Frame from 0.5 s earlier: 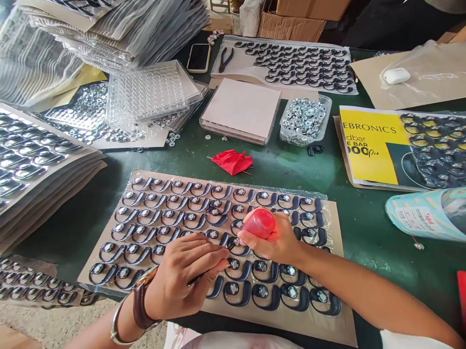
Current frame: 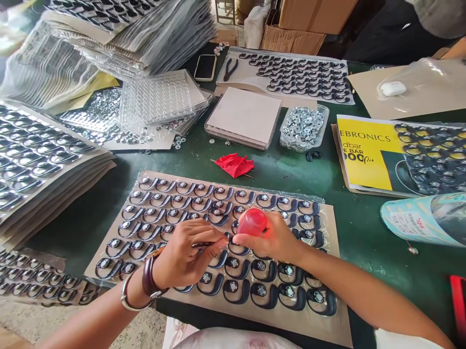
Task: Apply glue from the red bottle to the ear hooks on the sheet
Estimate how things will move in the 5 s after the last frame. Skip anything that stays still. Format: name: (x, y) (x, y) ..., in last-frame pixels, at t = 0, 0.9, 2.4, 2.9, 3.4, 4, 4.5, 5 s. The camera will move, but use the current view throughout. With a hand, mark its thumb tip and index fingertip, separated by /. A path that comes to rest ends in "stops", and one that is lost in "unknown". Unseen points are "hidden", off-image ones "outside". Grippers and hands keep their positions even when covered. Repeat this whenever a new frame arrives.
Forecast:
red glue bottle: (252, 223) (263, 199) (262, 201) (261, 203) (257, 208) (268, 177) (257, 189) (259, 187)
black tweezers: (215, 242) (234, 229) (236, 230) (236, 224) (222, 225) (233, 218) (236, 218) (237, 216)
left hand: (223, 241)/(229, 245) (231, 254)/(238, 242) (235, 254)/(239, 244) (226, 240)/(238, 234) (224, 223)/(234, 225) (229, 236)/(238, 226) (237, 239)/(240, 230) (237, 238)/(240, 228)
right hand: (236, 239)/(243, 234) (246, 207)/(250, 207) (245, 209)/(250, 212) (245, 210)/(250, 217) (240, 219)/(246, 214) (252, 185)/(257, 187) (239, 198)/(247, 197) (242, 194)/(248, 192)

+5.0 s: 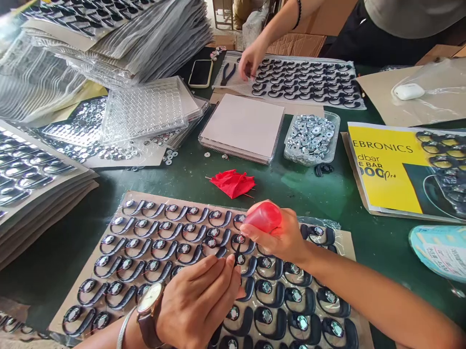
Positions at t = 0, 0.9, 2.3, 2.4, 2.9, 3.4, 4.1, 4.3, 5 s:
red glue bottle: (263, 217) (265, 215) (288, 192) (276, 187) (261, 197) (264, 195) (265, 192) (266, 192) (262, 199)
black tweezers: (237, 255) (236, 251) (220, 260) (221, 252) (238, 231) (238, 231) (238, 229) (236, 227) (217, 223)
left hand: (237, 288)/(241, 274) (231, 282)/(240, 269) (222, 258)/(236, 254) (224, 258)/(237, 249) (240, 259)/(243, 246) (239, 259)/(244, 247) (236, 257)/(243, 244) (231, 246)/(243, 238) (223, 222)/(232, 222)
right hand: (242, 228)/(249, 223) (246, 222)/(255, 229) (270, 204)/(273, 212) (260, 192)/(263, 201) (241, 207)/(247, 206) (245, 201)/(252, 207) (248, 197)/(255, 206) (250, 196)/(256, 208) (241, 212)/(248, 209)

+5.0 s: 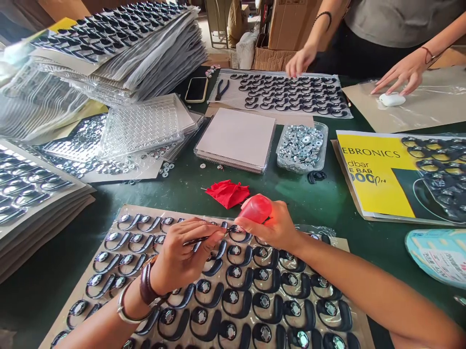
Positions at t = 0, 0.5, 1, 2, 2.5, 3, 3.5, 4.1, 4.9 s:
red glue bottle: (256, 209) (299, 198) (293, 210) (296, 208) (296, 207) (297, 209) (294, 212) (295, 234) (298, 229)
black tweezers: (211, 236) (216, 252) (264, 245) (264, 245) (264, 243) (254, 248) (244, 236) (262, 270) (263, 268)
left hand: (218, 235)/(226, 234) (225, 248)/(237, 247) (267, 275)/(271, 261) (267, 279)/(272, 263) (265, 271)/(273, 261) (256, 254)/(268, 251) (252, 235)/(259, 236) (263, 302)/(268, 286) (262, 305)/(268, 289)
right hand: (235, 224)/(243, 221) (283, 204)/(285, 212) (276, 218)/(278, 217) (279, 210)/(281, 219) (279, 208)/(283, 223) (279, 212)/(283, 225) (276, 224)/(281, 222) (275, 244)/(277, 240) (279, 234)/(281, 235)

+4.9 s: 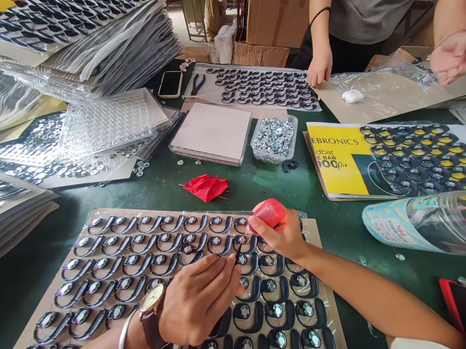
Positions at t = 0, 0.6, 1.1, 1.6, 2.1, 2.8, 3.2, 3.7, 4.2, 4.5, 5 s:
red glue bottle: (268, 214) (268, 214) (265, 220) (274, 223) (266, 242) (270, 234) (271, 234) (273, 237) (268, 252) (280, 250) (269, 267)
black tweezers: (237, 254) (236, 250) (217, 250) (226, 274) (238, 280) (239, 278) (239, 279) (236, 276) (220, 283) (236, 304) (243, 311)
left hand: (236, 286)/(241, 272) (226, 274)/(242, 264) (223, 249)/(234, 248) (223, 299)/(238, 284) (239, 322)/(243, 304) (236, 318)/(242, 301) (236, 316)/(242, 299) (228, 308)/(242, 295) (224, 280)/(235, 278) outside/(240, 326) outside/(248, 340)
right hand: (250, 221)/(254, 222) (251, 219)/(256, 228) (247, 229)/(251, 230) (257, 236)/(259, 236) (246, 258)/(251, 255) (251, 242)/(255, 243) (252, 242)/(256, 243) (254, 245)/(259, 254) (248, 270)/(256, 262) (261, 266)/(264, 264) (248, 287)/(256, 284)

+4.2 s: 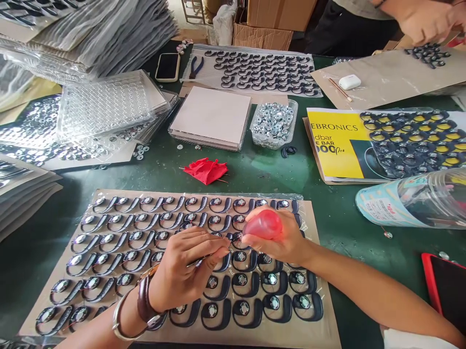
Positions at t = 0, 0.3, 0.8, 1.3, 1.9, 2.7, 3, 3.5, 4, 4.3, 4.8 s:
red glue bottle: (264, 225) (274, 221) (264, 239) (270, 235) (269, 233) (263, 247) (280, 245) (267, 264) (273, 259) (270, 258) (274, 258)
black tweezers: (218, 251) (233, 268) (239, 277) (239, 276) (238, 274) (217, 280) (231, 291) (239, 312) stops
left hand: (222, 248)/(232, 247) (229, 304)/(236, 286) (239, 317)/(243, 299) (237, 316)/(243, 298) (237, 312)/(242, 294) (223, 276)/(233, 276) (223, 308)/(236, 300) outside/(245, 335) outside/(246, 335) outside/(244, 336) outside/(244, 330)
right hand: (244, 240)/(252, 235) (256, 235)/(259, 235) (244, 255)/(251, 254) (250, 245)/(256, 247) (251, 241)/(257, 248) (243, 272)/(251, 256) (262, 261)/(262, 258) (245, 284)/(253, 280) (251, 274)/(255, 268) (248, 273)/(253, 264) (254, 271)/(259, 274)

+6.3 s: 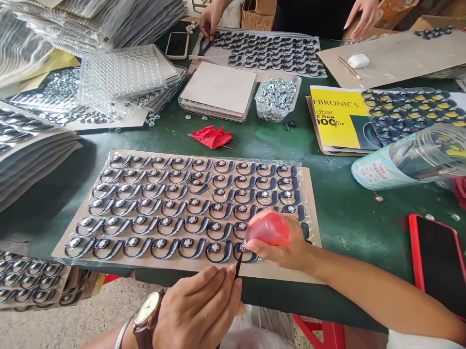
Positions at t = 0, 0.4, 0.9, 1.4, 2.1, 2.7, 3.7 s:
red glue bottle: (267, 230) (267, 227) (272, 224) (272, 223) (269, 235) (362, 196) (266, 227)
black tweezers: (238, 266) (239, 264) (239, 263) (239, 262) (219, 258) (226, 260) (236, 261)
left hand: (238, 298)/(240, 282) (237, 301)/(240, 284) (237, 299)/(239, 285) (236, 296)/(241, 280) (222, 256)/(233, 256) (207, 280)/(223, 272) (238, 295)/(239, 282)
right hand: (245, 245)/(258, 245) (246, 239)/(255, 240) (250, 234)/(258, 239) (252, 233)/(258, 241) (248, 253)/(255, 246) (358, 177)/(339, 196) (245, 244)/(252, 237)

